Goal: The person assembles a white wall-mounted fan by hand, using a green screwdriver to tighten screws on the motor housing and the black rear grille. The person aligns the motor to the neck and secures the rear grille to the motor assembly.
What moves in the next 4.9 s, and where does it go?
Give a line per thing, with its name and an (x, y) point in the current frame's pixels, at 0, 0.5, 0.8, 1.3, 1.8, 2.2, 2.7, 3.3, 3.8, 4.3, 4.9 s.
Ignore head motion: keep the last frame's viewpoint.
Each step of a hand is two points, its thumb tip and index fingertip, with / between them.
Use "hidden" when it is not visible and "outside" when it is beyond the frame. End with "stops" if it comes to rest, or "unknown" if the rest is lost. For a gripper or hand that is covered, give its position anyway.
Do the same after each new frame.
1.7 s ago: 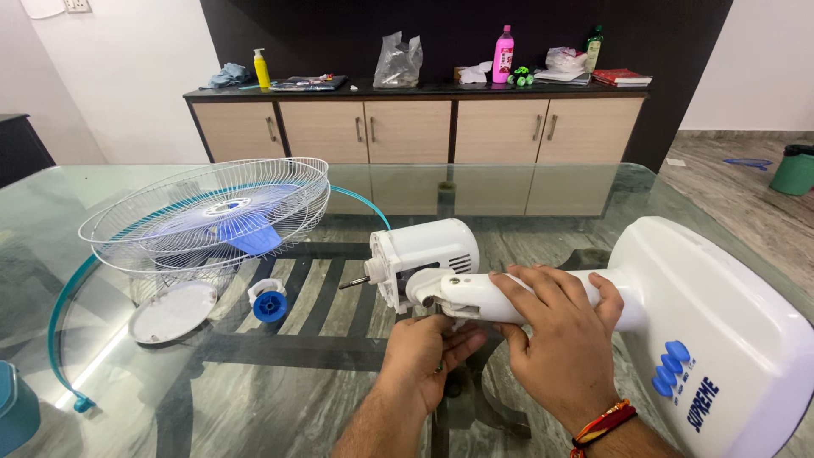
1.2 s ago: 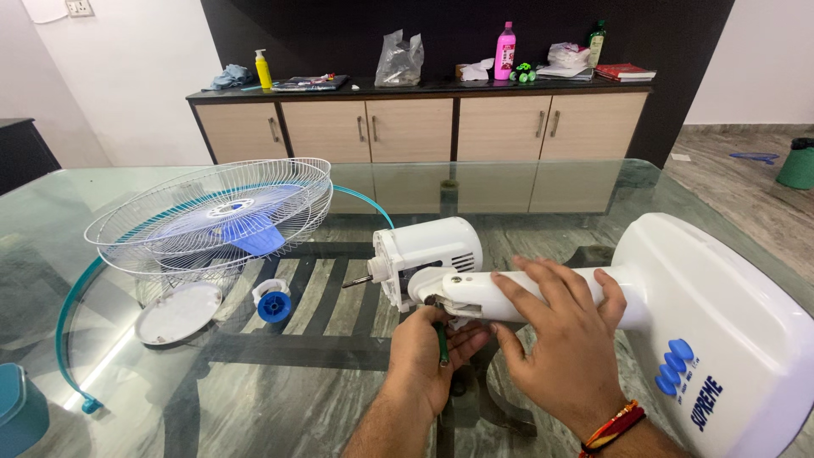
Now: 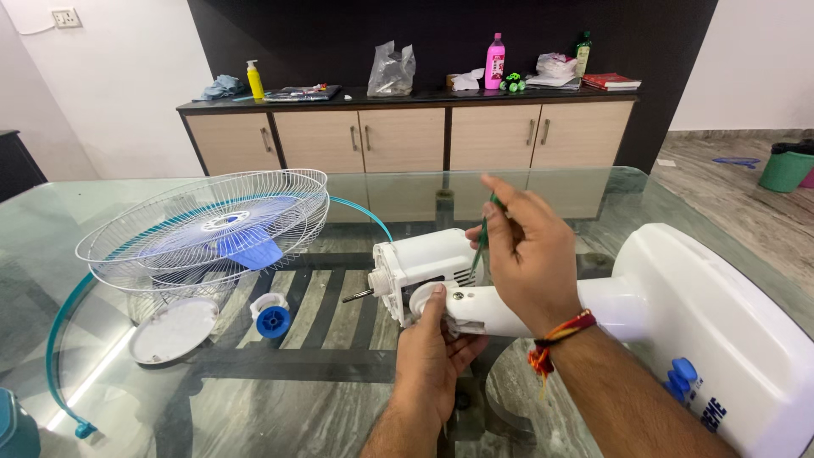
green screwdriver: (482, 239) (472, 244) (470, 249) (469, 252) (476, 253) (468, 252) (482, 243) (479, 238) (491, 233) (484, 237) (480, 238)
white fan stand with black-bottomed base: (661, 323) (665, 325) (666, 323) (674, 325) (676, 321) (675, 316) (679, 316) (679, 315) (681, 316) (685, 304) (684, 309)
left hand: (433, 289)/(458, 304) (439, 295)/(462, 309) (443, 295)/(470, 317) (453, 289)/(479, 316) (456, 288)/(480, 318) (456, 288)/(480, 329) (454, 296)/(481, 325) (470, 326)/(482, 324) (466, 325)/(481, 323) (472, 325)/(486, 326) (481, 322)/(487, 318)
right hand: (489, 210)/(480, 182) (470, 231)/(467, 197) (467, 235)/(459, 204) (473, 255)/(456, 213) (478, 241)/(466, 217) (466, 245)/(451, 223) (483, 227)/(470, 204) (480, 239)/(468, 194) (485, 234)/(489, 187) (467, 268)/(481, 185) (465, 271)/(463, 189)

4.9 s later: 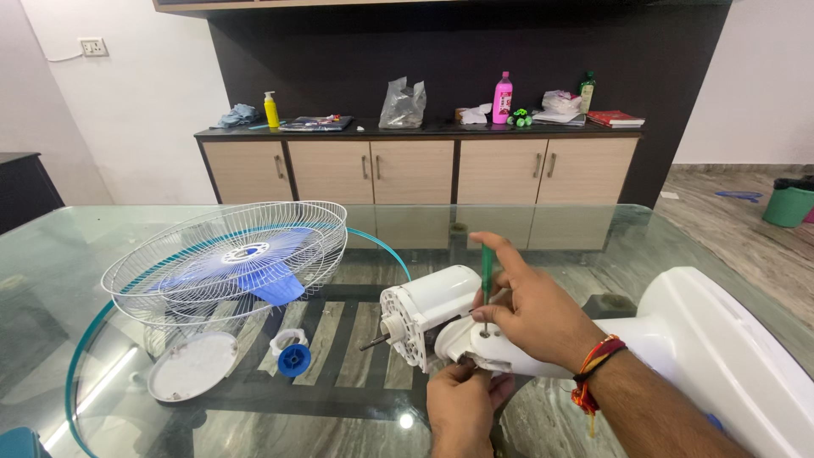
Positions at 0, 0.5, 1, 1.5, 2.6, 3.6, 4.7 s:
green screwdriver: (487, 282) (487, 285) (482, 284) (473, 284) (492, 273) (478, 314) (479, 316)
white fan stand with black-bottomed base: (687, 356) (682, 359) (670, 357) (670, 355) (660, 356) (657, 356) (664, 359)
small metal screw: (485, 333) (485, 333) (485, 333) (485, 333) (485, 333) (461, 331) hidden
left hand: (486, 362)/(493, 358) (480, 361)/(486, 357) (443, 340)/(472, 345) (454, 327)/(471, 345) (449, 330)/(464, 344) (446, 329)/(466, 352) (443, 403)/(434, 399)
right hand: (473, 315)/(471, 234) (483, 307)/(477, 236) (475, 304)/(473, 234) (480, 281)/(456, 246) (488, 256)/(493, 233) (464, 331)/(455, 324) (458, 339)/(460, 334)

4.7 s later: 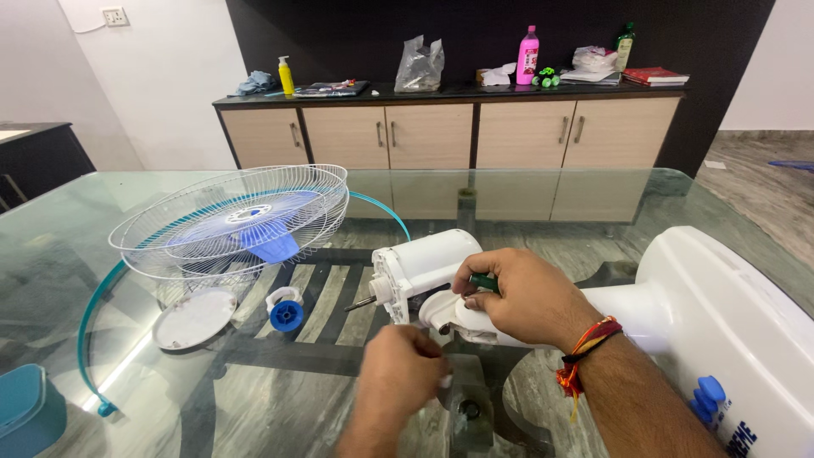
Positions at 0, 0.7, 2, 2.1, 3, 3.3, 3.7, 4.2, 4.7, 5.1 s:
green screwdriver: (483, 281) (480, 281) (478, 282) (477, 282) (477, 279) (469, 274) (461, 268) (469, 284) (475, 289) (518, 272)
white fan stand with black-bottomed base: (682, 328) (689, 334) (662, 312) (661, 313) (664, 314) (661, 313) (673, 323) (686, 330) stops
bolt with white knob: (444, 379) hidden (209, 384) stops
left hand: (446, 367)/(438, 363) (242, 335)/(239, 329) (443, 305)/(481, 319) (445, 304)/(483, 318) (450, 303)/(494, 325) (452, 302)/(491, 322) (455, 305)/(497, 325) (455, 306)/(498, 326) (453, 306)/(490, 325) (451, 300)/(490, 323)
right hand: (461, 304)/(463, 299) (459, 305)/(461, 298) (456, 301)/(452, 294) (453, 303)/(454, 293) (462, 313)/(465, 297) (461, 320)/(473, 303) (468, 318)/(483, 302) (470, 318)/(477, 311) (462, 304)/(474, 301) (479, 285)/(486, 287)

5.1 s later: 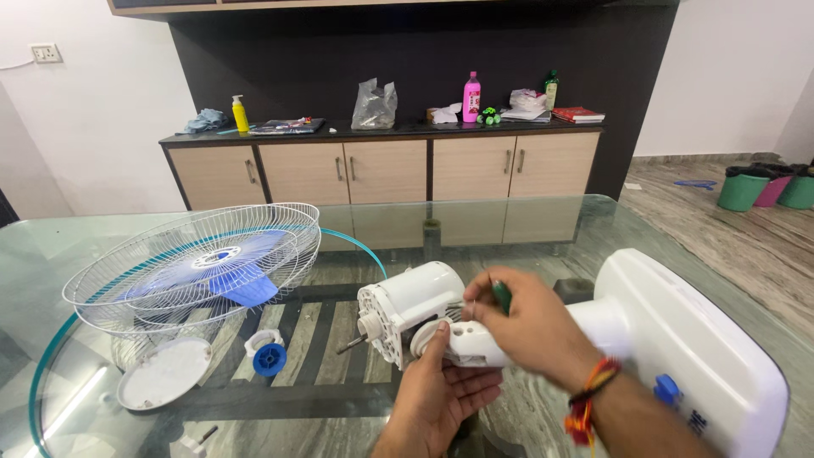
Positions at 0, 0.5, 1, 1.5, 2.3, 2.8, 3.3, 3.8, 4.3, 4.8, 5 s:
green screwdriver: (501, 295) (500, 364) (500, 379) (487, 389) (487, 397) (486, 387) (508, 387) (535, 369) (495, 399) (501, 394) (506, 387)
white fan motor housing: (408, 305) (436, 321) (436, 321) (436, 321) (436, 321) (436, 321) (436, 321) (427, 300) (431, 301) (446, 300) (448, 305)
white fan stand with black-bottomed base: (649, 338) (699, 358) stops
teal plastic tub: hidden outside outside outside outside (182, 427) stops
left hand: (439, 326)/(475, 345) (425, 356)/(415, 372) (457, 394)/(465, 367) (222, 437)/(220, 432) outside (194, 448)/(187, 429) (350, 366)/(325, 368) (420, 312)/(407, 331) (428, 313)/(415, 332) (443, 316)/(421, 339) (447, 327)/(419, 297)
right hand: (467, 310)/(473, 311) (478, 362)/(478, 352) (471, 379)/(464, 372) (461, 392)/(454, 397) (459, 402)/(458, 417) (462, 394)/(459, 403) (491, 395)/(486, 387) (511, 372)/(510, 361) (500, 382)/(499, 357) (486, 416)/(491, 381) (500, 396)/(503, 383)

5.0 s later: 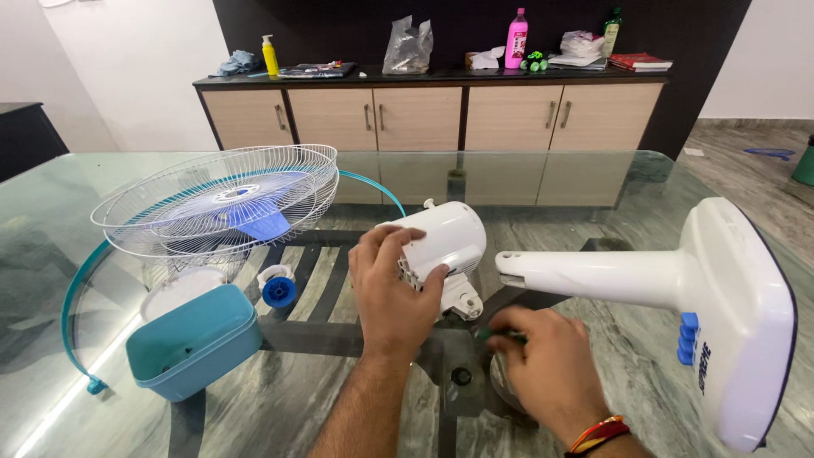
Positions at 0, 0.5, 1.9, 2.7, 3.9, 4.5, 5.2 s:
green screwdriver: (499, 336) (510, 319) (515, 317) (474, 349) (495, 322) (503, 311) (499, 322)
white fan motor housing: (436, 244) (433, 241) (351, 231) stops
white fan stand with black-bottomed base: (689, 293) (689, 293) (689, 293) (560, 239) (524, 239) (510, 224) (519, 231)
left hand: (441, 271)/(414, 239) (440, 289)/(407, 223) (591, 315)/(566, 245) (495, 256)/(480, 228) (464, 276)/(464, 269) (448, 266)/(446, 259) (455, 268)/(448, 258)
right hand: (491, 343)/(496, 332) (497, 320)/(504, 309) (489, 327)/(495, 304) (476, 360)/(467, 343) (514, 317)/(516, 311) (513, 324)/(513, 306) (502, 335)/(498, 312)

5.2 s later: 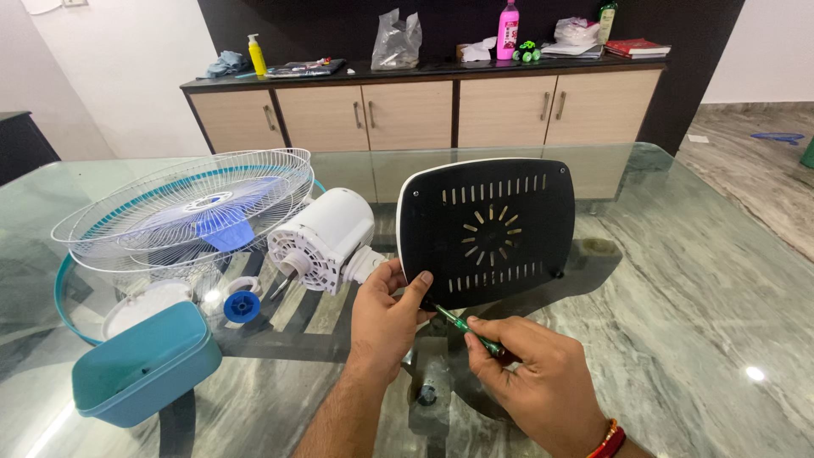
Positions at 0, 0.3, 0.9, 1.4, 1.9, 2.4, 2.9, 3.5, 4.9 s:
green screwdriver: (468, 331) (467, 332) (467, 335) (465, 334) (474, 331) (466, 331) (453, 319) (449, 316) (464, 328)
right hand: (470, 345)/(467, 320) (468, 346)/(465, 321) (466, 348)/(464, 334) (464, 348)/(463, 328) (464, 334)/(460, 316) (448, 320)/(448, 318) (460, 322)/(447, 327) (447, 320)/(440, 314) (448, 323)/(456, 339)

